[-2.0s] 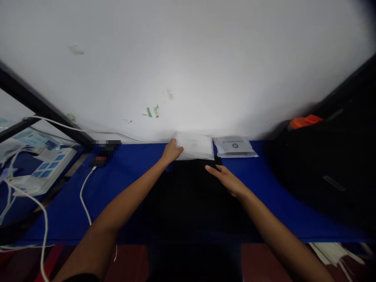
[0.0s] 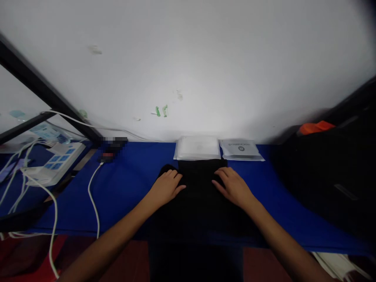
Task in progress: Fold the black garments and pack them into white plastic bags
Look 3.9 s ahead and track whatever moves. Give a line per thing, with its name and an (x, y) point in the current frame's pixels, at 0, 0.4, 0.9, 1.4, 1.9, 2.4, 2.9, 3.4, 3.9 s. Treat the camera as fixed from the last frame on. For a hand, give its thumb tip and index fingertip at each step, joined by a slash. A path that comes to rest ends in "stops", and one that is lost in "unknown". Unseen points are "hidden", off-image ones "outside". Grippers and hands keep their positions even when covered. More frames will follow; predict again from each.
frosted ROCKBROS plastic bag: (241, 150) (241, 150) (241, 149) (233, 177) (205, 220) (177, 185) (195, 215) (179, 194) (188, 200)
left hand: (185, 183)/(183, 179) (182, 216)/(179, 211) (189, 216)/(192, 187) (187, 179)/(189, 169) (201, 176)/(197, 183) (167, 153)/(167, 160) (190, 171)/(190, 178) (169, 156)/(169, 162) (177, 160)/(176, 168)
right hand: (215, 179)/(213, 173) (225, 193)/(226, 198) (238, 157)/(239, 157) (246, 176)/(242, 174) (206, 181)/(209, 188) (214, 192)/(222, 205) (197, 181)/(203, 193) (200, 195)/(206, 208) (209, 187)/(203, 188)

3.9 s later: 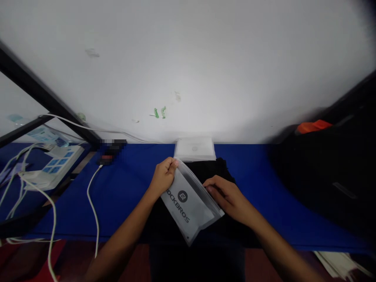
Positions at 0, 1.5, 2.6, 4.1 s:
frosted ROCKBROS plastic bag: (189, 201) (197, 147) stops
left hand: (176, 162)/(176, 169) (189, 148)/(185, 145) (163, 186)/(167, 172) (175, 245)/(178, 232)
right hand: (209, 188)/(204, 189) (226, 175)/(224, 173) (226, 187)/(226, 173) (228, 213)/(236, 221)

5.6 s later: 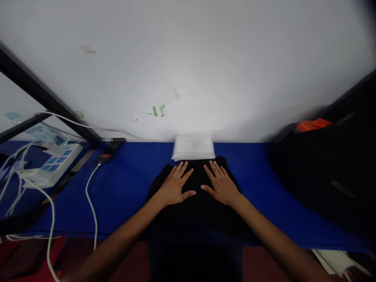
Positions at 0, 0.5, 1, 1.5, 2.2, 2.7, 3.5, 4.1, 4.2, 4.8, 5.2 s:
left hand: (196, 193)/(194, 169) (196, 179)/(194, 171) (195, 173)/(194, 164) (195, 173)/(195, 164) (195, 173)/(195, 165) (195, 173)/(195, 165) (195, 174)/(195, 166) (194, 174)/(194, 167) (194, 174)/(194, 166) (170, 222)/(172, 218) (168, 195)/(171, 196)
right hand: (201, 186)/(205, 166) (201, 181)/(206, 166) (205, 165)/(209, 165) (207, 166)/(209, 166) (207, 167)/(209, 166) (207, 167)/(209, 166) (207, 167)/(209, 166) (208, 167)/(209, 166) (208, 167)/(209, 166) (236, 226)/(229, 217) (235, 202)/(233, 202)

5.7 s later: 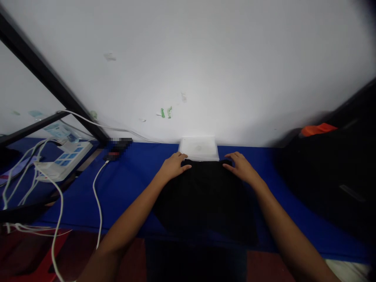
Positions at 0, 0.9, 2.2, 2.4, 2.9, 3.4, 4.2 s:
left hand: (188, 165)/(187, 160) (174, 166)/(172, 161) (171, 160)/(162, 156) (195, 182)/(193, 175) (179, 182)/(173, 185) (215, 200)/(217, 192) (196, 154)/(198, 154)
right hand: (225, 164)/(225, 160) (228, 174)/(227, 175) (225, 170)/(224, 173) (224, 171)/(224, 173) (224, 171)/(224, 174) (223, 172)/(223, 173) (226, 190)/(228, 184)

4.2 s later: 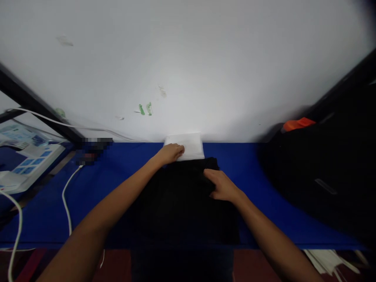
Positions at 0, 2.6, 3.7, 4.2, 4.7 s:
frosted ROCKBROS plastic bag: (185, 146) (192, 170) (188, 168) (190, 168) (187, 167)
left hand: (181, 153)/(183, 153) (187, 198)/(210, 178) (186, 194)/(205, 170) (188, 194)/(203, 174) (182, 186)/(187, 187)
right hand: (210, 190)/(211, 184) (191, 185)/(190, 168) (200, 173)/(196, 174) (201, 174)/(201, 174) (195, 180)/(188, 179)

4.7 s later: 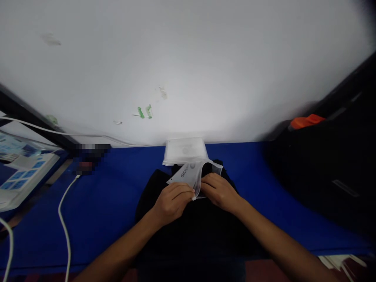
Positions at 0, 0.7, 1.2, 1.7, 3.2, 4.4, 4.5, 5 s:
frosted ROCKBROS plastic bag: (194, 174) (190, 173) (190, 187) (253, 134) (228, 150) stops
left hand: (190, 195)/(196, 196) (179, 188)/(183, 189) (188, 205)/(193, 208) (194, 197)/(196, 185) (167, 182)/(168, 173) (147, 209)/(146, 216) (150, 217)/(148, 223) (138, 189)/(132, 185)
right hand: (203, 187)/(195, 186) (203, 183)/(200, 182) (206, 183)/(195, 174) (255, 148)/(250, 153) (222, 177)/(221, 163) (216, 199)/(212, 189) (215, 198)/(212, 188) (217, 190)/(214, 183)

